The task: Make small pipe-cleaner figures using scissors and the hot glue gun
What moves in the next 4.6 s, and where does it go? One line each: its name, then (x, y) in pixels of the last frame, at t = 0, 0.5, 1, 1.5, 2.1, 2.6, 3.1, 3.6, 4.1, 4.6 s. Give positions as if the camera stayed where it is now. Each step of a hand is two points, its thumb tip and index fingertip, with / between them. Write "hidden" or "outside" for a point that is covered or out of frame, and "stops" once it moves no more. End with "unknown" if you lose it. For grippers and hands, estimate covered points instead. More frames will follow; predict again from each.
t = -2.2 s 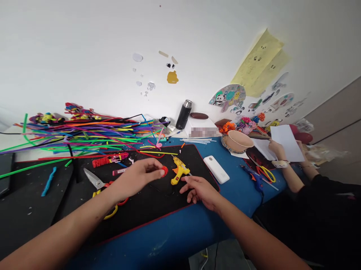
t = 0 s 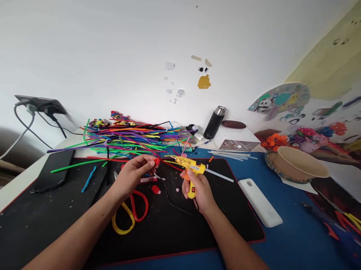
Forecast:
yellow hot glue gun: (191, 170) (193, 176) stops
small red pipe-cleaner piece: (156, 161) (160, 167) stops
left hand: (157, 161)/(156, 163) (161, 167)/(160, 167) stops
right hand: (189, 168)/(181, 176) (186, 176)/(180, 192) (185, 177)/(181, 195) (184, 178)/(182, 196) (183, 178)/(184, 199) (184, 178)/(185, 200) stops

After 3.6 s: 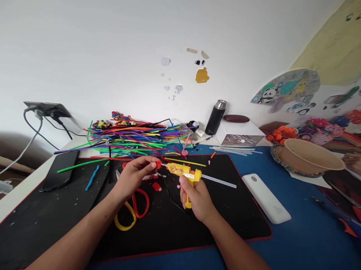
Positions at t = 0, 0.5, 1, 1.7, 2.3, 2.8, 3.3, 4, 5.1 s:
yellow hot glue gun: (188, 175) (189, 174) (191, 173) (190, 173) (191, 173) (191, 173) (192, 173) (192, 172) (210, 186)
right hand: (180, 175)/(185, 200) (181, 175)/(185, 199) (181, 175)/(185, 199) (181, 175)/(184, 198) (181, 175)/(183, 196) (182, 175)/(180, 192) (182, 174)/(181, 193) (181, 175)/(184, 198) (215, 173)/(204, 182)

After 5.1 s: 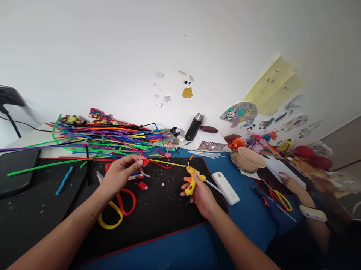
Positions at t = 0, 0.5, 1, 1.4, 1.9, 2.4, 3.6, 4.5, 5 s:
small red pipe-cleaner piece: (145, 161) (146, 164) (147, 164) (146, 165) (148, 165) (149, 166) stops
tiny pale pink pipe-cleaner bit: (163, 184) (163, 184) (163, 184) (162, 185) (162, 185) (158, 171) (154, 166) stops
left hand: (145, 161)/(145, 161) (145, 163)/(146, 163) (146, 163)/(146, 163) (146, 164)/(146, 164) (149, 164)/(147, 165) (149, 165)/(148, 165) (150, 166)/(150, 166) stops
right hand: (194, 171)/(185, 179) (196, 185)/(188, 205) (169, 186)/(169, 187) (164, 184)/(163, 184) (165, 185)/(163, 185) (160, 171)/(160, 173) (154, 166)/(156, 169) stops

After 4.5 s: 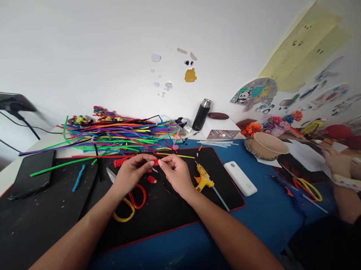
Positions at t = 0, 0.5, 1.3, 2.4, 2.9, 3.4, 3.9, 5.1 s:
small red pipe-cleaner piece: (156, 162) (155, 163) (155, 162) (156, 164) (154, 161) (158, 164) (170, 169) (171, 168)
tiny pale pink pipe-cleaner bit: (159, 161) (159, 161) (159, 160) (160, 162) (159, 159) (161, 163) (174, 169) (177, 168)
left hand: (156, 162)/(156, 161) (157, 162)/(157, 161) (156, 161)/(156, 160) (158, 162)/(157, 162) (155, 160)/(155, 160) (159, 164)/(158, 163) (172, 168)/(169, 168) (149, 178)/(156, 178)
right hand: (160, 161)/(162, 164) (160, 161)/(162, 164) (163, 160)/(163, 160) (161, 161)/(161, 163) (169, 159)/(167, 162) (181, 176)/(180, 180) (170, 204)/(166, 205) (177, 202)/(172, 203)

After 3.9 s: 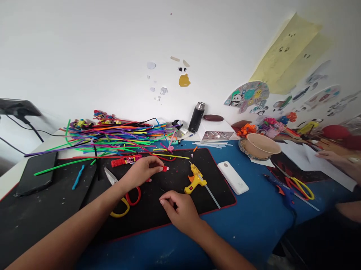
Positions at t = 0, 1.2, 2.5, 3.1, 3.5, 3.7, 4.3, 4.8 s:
small red pipe-cleaner piece: (148, 180) (146, 178) (168, 173) stops
left hand: (165, 167)/(163, 168) (144, 177)/(151, 177) (168, 173)/(167, 174) (167, 174)/(165, 175) (167, 174)/(166, 173) (169, 174)/(169, 171) (169, 173)/(171, 174) (169, 173)/(172, 175)

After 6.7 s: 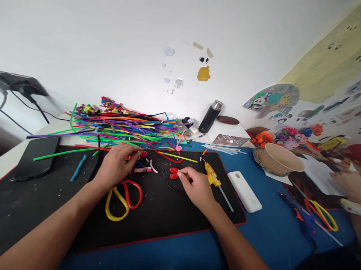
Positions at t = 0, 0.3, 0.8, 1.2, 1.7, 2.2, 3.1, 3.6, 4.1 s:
small red pipe-cleaner piece: (174, 170) (174, 170) (174, 170) (174, 170) (173, 170) (172, 166) (165, 168) stops
left hand: (142, 153)/(143, 153) (140, 153)/(140, 153) (144, 157)/(146, 156) (138, 152)/(139, 153) (140, 154)/(141, 154) (136, 150)/(137, 151) (120, 151)/(126, 149) (121, 149)/(125, 150) (126, 152)/(127, 150)
right hand: (180, 173)/(179, 176) (177, 154)/(175, 158) (183, 156)/(182, 158) (179, 167)/(179, 170) (175, 170)/(176, 170) (175, 167)/(176, 169) (168, 168)/(169, 170) stops

